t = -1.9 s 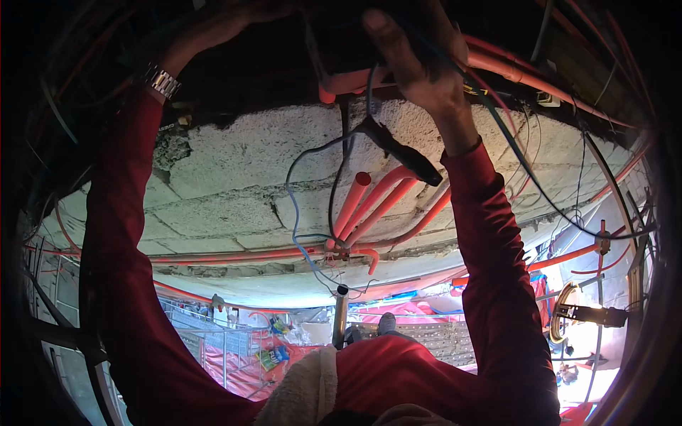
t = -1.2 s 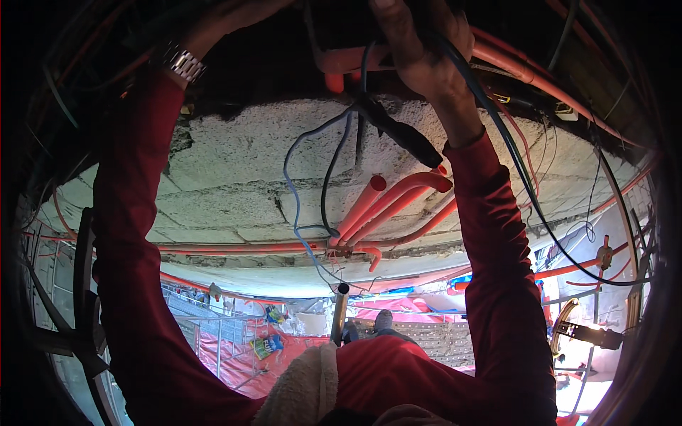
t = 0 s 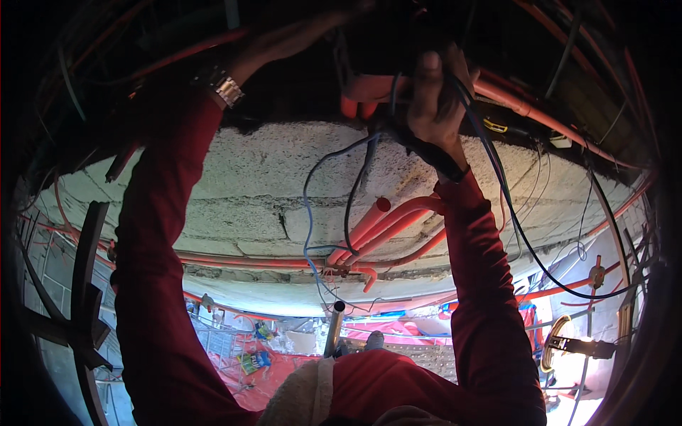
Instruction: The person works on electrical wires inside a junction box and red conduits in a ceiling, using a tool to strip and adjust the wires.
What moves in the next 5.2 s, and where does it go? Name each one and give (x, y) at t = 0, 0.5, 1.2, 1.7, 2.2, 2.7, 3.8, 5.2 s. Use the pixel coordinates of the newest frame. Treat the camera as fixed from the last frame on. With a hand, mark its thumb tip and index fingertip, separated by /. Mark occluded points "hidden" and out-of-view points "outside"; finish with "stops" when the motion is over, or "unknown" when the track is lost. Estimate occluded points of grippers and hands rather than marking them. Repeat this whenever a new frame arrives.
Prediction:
bundle of blue, red and dark wires: (476, 119) (487, 126) (490, 131) (542, 82) (534, 57) (514, 48) (502, 82) (513, 117)
long red conduit: (192, 50) (195, 47) (206, 43) (207, 43) (209, 41) (177, 60) (197, 46) (199, 41)
square junction box: (384, 64) (387, 61) (397, 63) (411, 59) (399, 60) (401, 62) (416, 89) (416, 89)
left hand: (352, 12)/(366, 4) (360, 11)/(345, 13) (336, 22)/(346, 19) (354, 21)/(352, 28) (356, 15)/(355, 19) (341, 32)/(340, 19) (335, 28)/(324, 9) (332, 16)/(327, 6)
right hand: (415, 61)/(424, 60) (442, 68)/(440, 67) (428, 66)/(430, 68) (472, 11)/(438, 12) outside/(422, 8) (479, 14)/(440, 18) (421, 37)/(420, 50) (449, 78)/(448, 62)

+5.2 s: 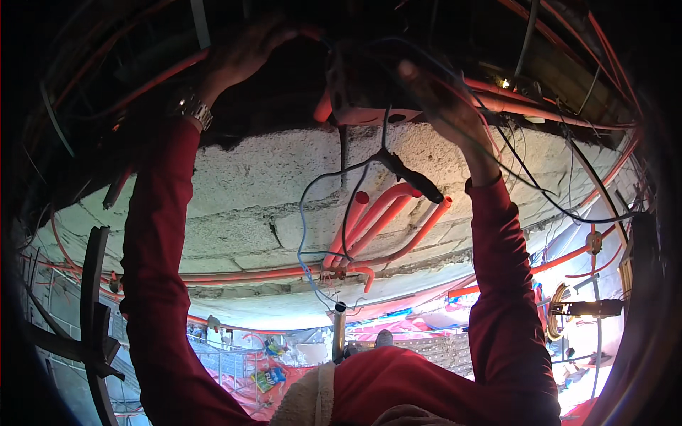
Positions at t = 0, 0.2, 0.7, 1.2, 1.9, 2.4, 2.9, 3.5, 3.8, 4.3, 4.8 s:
bundle of blue, red and dark wires: (469, 96) (460, 109) (446, 130) (444, 110) (444, 102) (444, 87) (423, 76) (417, 72) (391, 60) (378, 53) (397, 64)
long red conduit: (176, 69) (179, 75) (206, 67) (226, 60) (233, 70) (195, 97) stops
square junction box: (373, 85) (373, 85) (377, 101) (378, 97) (381, 80) (370, 86) stops
left hand: (292, 32)/(287, 23) (287, 45)/(281, 33) (318, 71)/(332, 58) (328, 82)/(343, 63) (339, 69)/(351, 63) (346, 71)/(349, 59) (347, 67)/(351, 48) (320, 43)/(319, 38) (335, 48)/(343, 47) (327, 35)/(314, 43) (340, 44)/(327, 46)
right hand: (401, 71)/(401, 57) (408, 145)/(424, 97) (448, 156)/(449, 122) (450, 138)/(438, 112) (433, 116)/(415, 89) (437, 94)/(429, 63) (408, 77)/(395, 52) (437, 105)/(426, 75) (414, 85)/(397, 51) (455, 130)/(448, 103) (472, 152)/(467, 128)

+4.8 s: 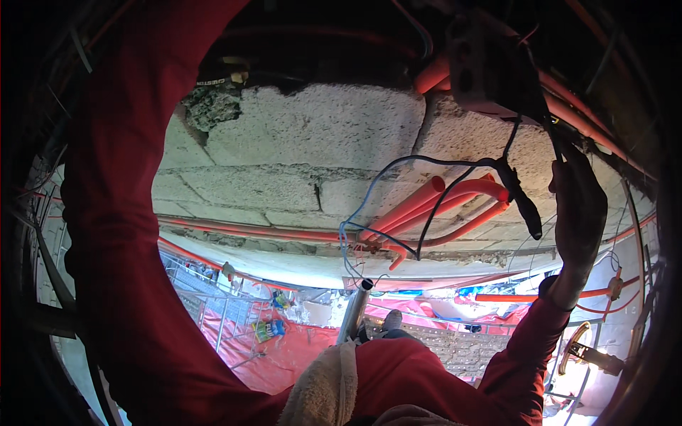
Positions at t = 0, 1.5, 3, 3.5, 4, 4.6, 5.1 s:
bundle of blue, red and dark wires: (511, 48) (476, 27) (486, 32) (491, 42) (469, 28) (426, 7) (385, 3)
square junction box: (492, 66) (506, 78) (488, 69) (476, 71) (483, 74) (480, 80) (487, 87)
left hand: (454, 3)/(432, 1) (450, 17)/(448, 2) (442, 5)/(429, 1) (454, 8)/(449, 7) (417, 2)/outside outside outside
right hand: (559, 168)/(560, 140) (531, 92)/(520, 55) (472, 99)/(471, 85) (462, 112)/(466, 90) (555, 134)/(525, 100) (520, 109)/(486, 85) (529, 124)/(494, 95)

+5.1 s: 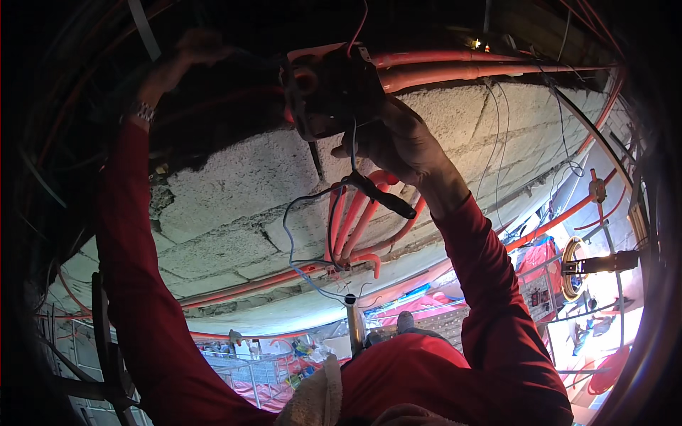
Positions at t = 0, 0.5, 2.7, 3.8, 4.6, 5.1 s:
bundle of blue, red and dark wires: (245, 58) (209, 112) (222, 117) (212, 116) (210, 122) (237, 115)
left hand: (215, 50)/(220, 40) (179, 138)/(175, 132) (194, 134)/(194, 130) (192, 132)/(188, 128) (177, 143)/(177, 120) (233, 144)/(225, 127)
right hand: (378, 100)/(342, 93) (388, 93)/(353, 87) (282, 99)/(269, 76) (312, 89)/(274, 69) (265, 83)/(268, 82) (265, 79)/(271, 76)

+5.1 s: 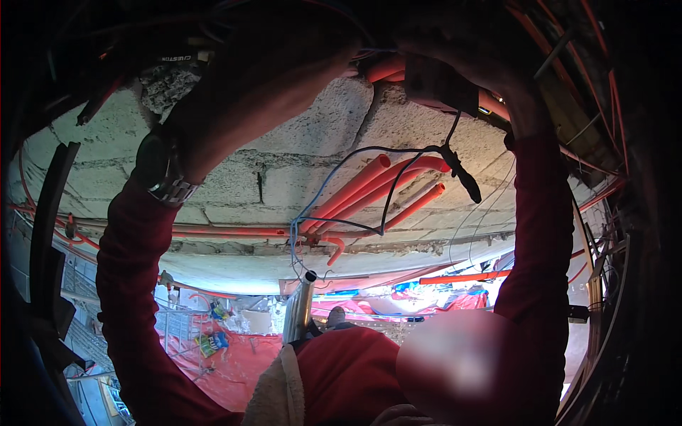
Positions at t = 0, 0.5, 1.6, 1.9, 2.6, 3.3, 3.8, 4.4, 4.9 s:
bundle of blue, red and dark wires: (357, 43) (347, 47) (354, 50) (361, 43) (374, 42) (397, 30) (400, 35) (447, 85) (490, 122)
square junction box: (442, 80) (436, 77) (441, 79) (441, 79) (448, 81) (457, 94) (466, 93) (476, 95) (476, 95)
left hand: (342, 65)/(351, 45) (329, 67)/(334, 45) (333, 62)/(334, 44) (339, 62)/(341, 45) (357, 68)/(350, 59) (375, 82)/(397, 73) (391, 83)/(400, 73) (364, 74)/(385, 46) (365, 58)/(378, 41)
right hand: (404, 33)/(395, 34) (424, 8)/(397, 6) (416, 35)/(399, 17) (475, 47)/(464, 26) (428, 80)/(420, 66) (440, 82)/(427, 68) (437, 82)/(423, 65) (498, 91)/(498, 83) (579, 155)/(580, 146)

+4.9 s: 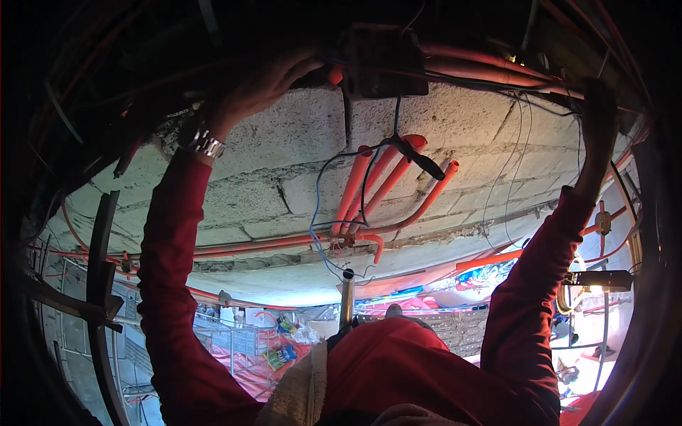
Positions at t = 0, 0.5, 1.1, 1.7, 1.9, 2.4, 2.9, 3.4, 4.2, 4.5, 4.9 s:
bundle of blue, red and dark wires: (480, 85) (402, 96) (384, 65) (372, 82) (402, 84) (418, 83) (451, 67) (446, 67) (402, 85) (420, 52) (403, 51)
long red conduit: (181, 77) (181, 77) (181, 77) (190, 63) (194, 62) (190, 84) (158, 93) (162, 88) (168, 72) (127, 102) (133, 102)
square junction box: (387, 62) (387, 62) (387, 62) (387, 62) (387, 62) (387, 62) (387, 62) (387, 62) (346, 36) (340, 29) (308, 32)
left hand: (315, 69)/(323, 50) (316, 69)/(322, 46) (314, 55)/(314, 48) (305, 44)/(309, 29) (305, 51)/(303, 30) (303, 72)/(303, 68) (254, 65)/(259, 56) (288, 37)/(288, 34) (294, 20)/(280, 15) (298, 14)/(296, 10) (293, 16)/(288, 13)
right hand: (582, 91)/(580, 80) (371, 91)/(378, 63) (382, 67)/(371, 51) (411, 88)/(378, 63) (431, 84)/(386, 63) (456, 99)/(429, 75) (477, 81)/(455, 53) (470, 113)/(464, 83) (409, 44)/(384, 38) (400, 41)/(371, 39) (385, 50)/(356, 51)

